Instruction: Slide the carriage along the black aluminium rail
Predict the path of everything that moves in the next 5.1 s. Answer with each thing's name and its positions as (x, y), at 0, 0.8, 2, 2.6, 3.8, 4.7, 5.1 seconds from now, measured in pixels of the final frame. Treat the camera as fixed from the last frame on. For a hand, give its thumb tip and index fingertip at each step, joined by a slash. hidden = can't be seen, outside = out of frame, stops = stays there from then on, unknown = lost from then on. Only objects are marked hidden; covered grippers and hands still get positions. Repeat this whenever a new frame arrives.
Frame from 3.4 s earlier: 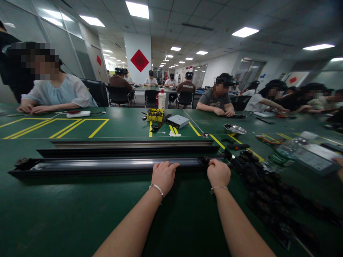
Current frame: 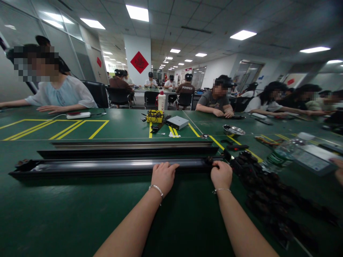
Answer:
black wheeled carriage: (210, 163) (212, 162) (215, 163) (215, 163) (216, 163) (218, 163) (219, 163)
right hand: (216, 169)/(212, 166) (219, 169)/(214, 166) (221, 169)/(216, 165) (222, 169)/(217, 165) (223, 169)/(218, 165) stops

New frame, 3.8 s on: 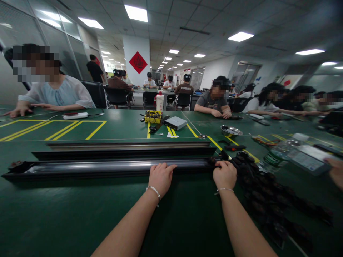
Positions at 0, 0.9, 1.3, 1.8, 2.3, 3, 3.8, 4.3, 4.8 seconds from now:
black wheeled carriage: (213, 163) (215, 164) (216, 164) (218, 163) (218, 163) (219, 163) (220, 162) stops
right hand: (220, 169)/(215, 166) (221, 170)/(216, 165) (222, 171)/(218, 165) (222, 171)/(219, 166) (222, 171)/(219, 166) (223, 171)/(220, 165) (223, 170)/(222, 164) (223, 170)/(225, 164) (223, 169)/(224, 158)

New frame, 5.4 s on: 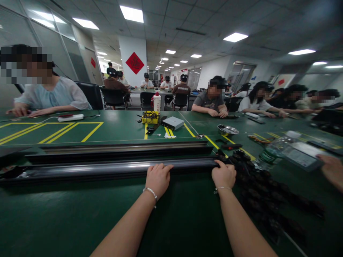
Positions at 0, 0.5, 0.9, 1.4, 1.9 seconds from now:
right hand: (219, 169)/(216, 161) (220, 160)/(228, 156) (221, 158)/(224, 157) (225, 157)/(225, 157) (227, 156)/(225, 158)

